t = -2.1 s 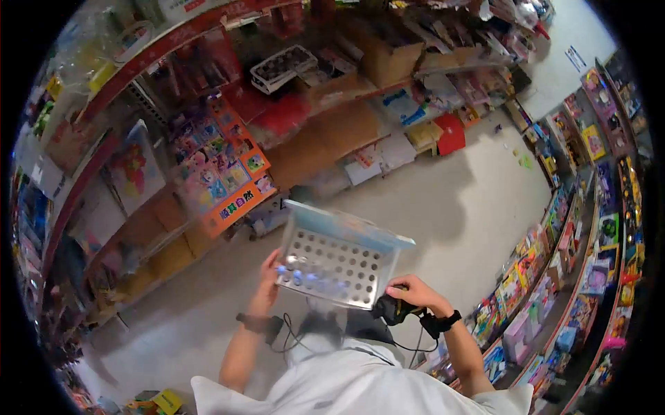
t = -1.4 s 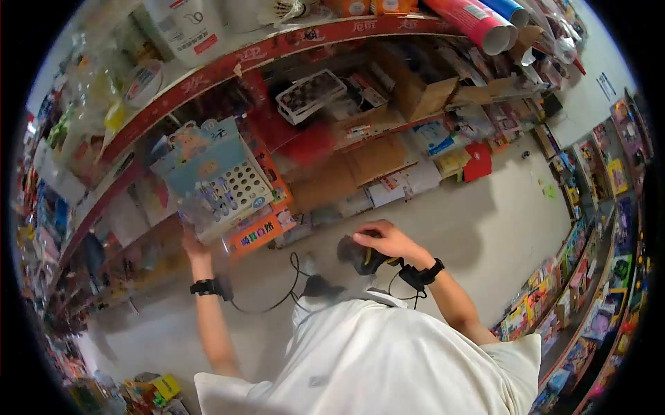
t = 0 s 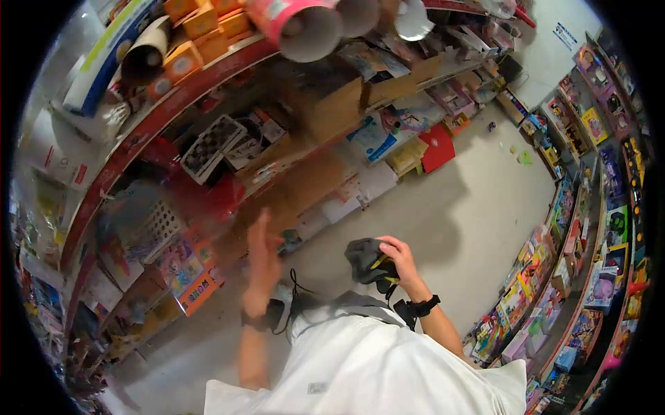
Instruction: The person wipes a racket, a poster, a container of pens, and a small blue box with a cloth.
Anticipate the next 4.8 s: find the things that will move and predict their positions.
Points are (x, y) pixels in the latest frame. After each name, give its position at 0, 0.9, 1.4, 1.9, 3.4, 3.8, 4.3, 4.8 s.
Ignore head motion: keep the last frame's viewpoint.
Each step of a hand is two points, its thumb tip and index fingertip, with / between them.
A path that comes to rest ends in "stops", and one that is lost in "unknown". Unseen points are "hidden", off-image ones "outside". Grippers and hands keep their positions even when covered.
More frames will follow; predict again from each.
gray and yellow cloth: (369, 260) (396, 189) (413, 174) (424, 182) (272, 310) (313, 273) (239, 279) (257, 304)
left hand: (268, 235)/(267, 218) (300, 64)/(296, 59) (295, 65)/(291, 58) (285, 72)/(280, 64) (188, 301)/(206, 278) (201, 286)/(210, 274) (221, 287)/(241, 270) (221, 293)/(246, 276)
right hand: (380, 244)/(373, 242) (413, 170)/(406, 172) (428, 156)/(421, 157) (432, 163)/(421, 164) (255, 303)/(255, 280) (324, 272)/(331, 248) (253, 294)/(232, 279) (280, 324)/(268, 319)

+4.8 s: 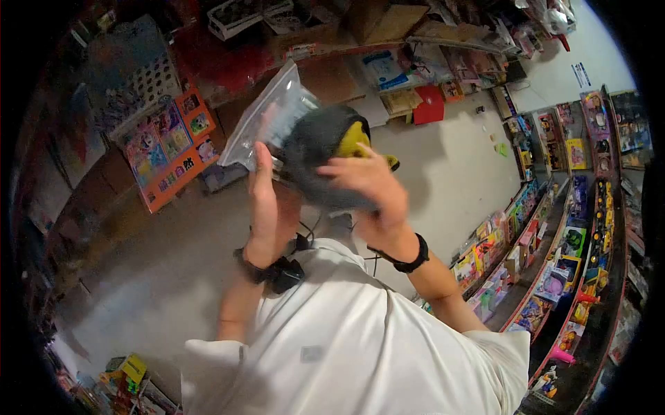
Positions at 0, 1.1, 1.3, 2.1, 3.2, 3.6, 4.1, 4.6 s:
gray and yellow cloth: (327, 154) (456, 156) (275, 146) (326, 162) (223, 260) (200, 223) (130, 231) (78, 228)
clear plastic bag of pens: (275, 122) (283, 141) (270, 105) (269, 149) (157, 198) (187, 221) (135, 236) (50, 219)
left hand: (254, 141)/(294, 126) (268, 146)/(275, 127) (264, 165)/(268, 140) (242, 137)/(244, 120) (180, 246)/(191, 204) (199, 273)/(211, 244) (136, 274)/(151, 245) (54, 231)/(53, 207)
right hand: (352, 188)/(343, 175) (436, 181)/(417, 139) (295, 173)/(270, 131) (308, 157)/(308, 133) (203, 272)/(187, 252) (201, 288)/(178, 268) (131, 282)/(112, 257) (74, 238)/(63, 217)

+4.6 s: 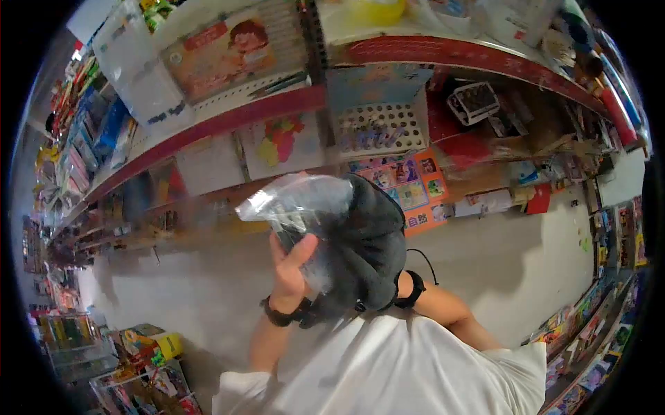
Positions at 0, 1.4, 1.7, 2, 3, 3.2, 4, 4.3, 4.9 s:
gray and yellow cloth: (364, 249) (380, 260) (371, 250) (364, 255) (508, 293) (524, 292) (582, 213) (592, 200) (581, 186)
clear plastic bag of pens: (301, 218) (303, 231) (336, 235) (317, 233) (477, 252) (506, 247) (568, 172) (569, 139) (583, 125)
left hand: (321, 239)/(304, 204) (322, 234)/(314, 193) (366, 279)/(345, 230) (352, 270)/(323, 228) (464, 254)/(451, 228) (495, 248)/(486, 225) (561, 180)/(556, 164) (560, 126)/(556, 116) (587, 143)/(584, 138)
right hand: (334, 255)/(338, 227) (350, 266)/(345, 225) (338, 265)/(343, 208) (333, 280)/(325, 229) (491, 287)/(502, 263) (511, 282)/(516, 264) (574, 202)/(578, 200) (586, 190)/(591, 187) (578, 176)/(581, 171)

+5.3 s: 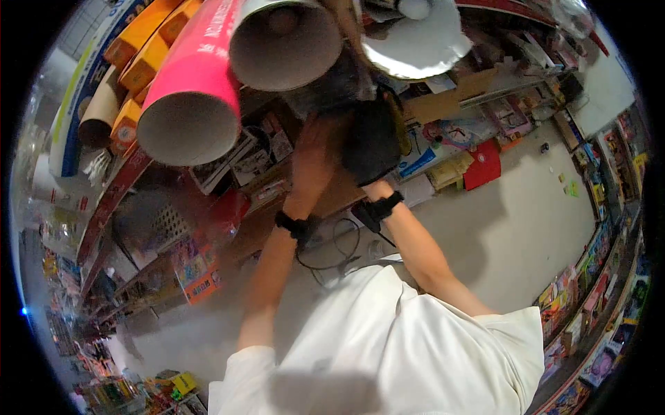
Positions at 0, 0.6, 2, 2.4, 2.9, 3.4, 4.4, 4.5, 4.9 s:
gray and yellow cloth: (372, 140) (351, 189) (141, 337) (128, 321) (128, 331) (126, 331) (114, 305) stops
left hand: (327, 139)/(328, 115) (341, 170)/(330, 140) (143, 366)/(143, 364) (115, 326)/(116, 324) (129, 337)/(124, 330) (123, 331)/(119, 322) (91, 302)/(87, 294) (81, 297)/(75, 291) (75, 274)/(70, 267)
right hand: (347, 143)/(352, 121) (330, 182)/(329, 164) (137, 340)/(131, 328) (131, 310)/(135, 306) (123, 323)/(126, 324) (124, 326)/(126, 327) (112, 301)/(112, 299) (110, 298)/(110, 296) (116, 294)/(114, 291)

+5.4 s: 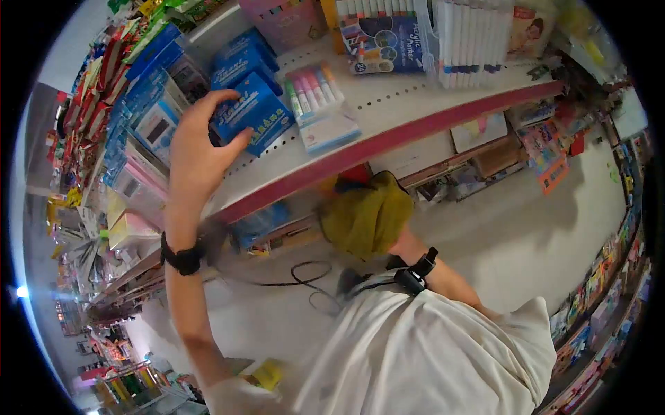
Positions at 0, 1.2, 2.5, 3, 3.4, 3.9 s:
gray and yellow cloth: (366, 215) (447, 209) hidden (402, 258) (297, 307) (306, 328)
small blue chalk box: (253, 116) (387, 208) (457, 217) (359, 276) (275, 314) (264, 336)
left hand: (243, 128)/(233, 91) (366, 245)/(362, 193) (477, 254)/(463, 130) (375, 284)/(394, 218) (281, 313)/(277, 274) (266, 342)/(270, 324)
right hand: (388, 199)/(365, 199) (394, 240)/(408, 207) unknown

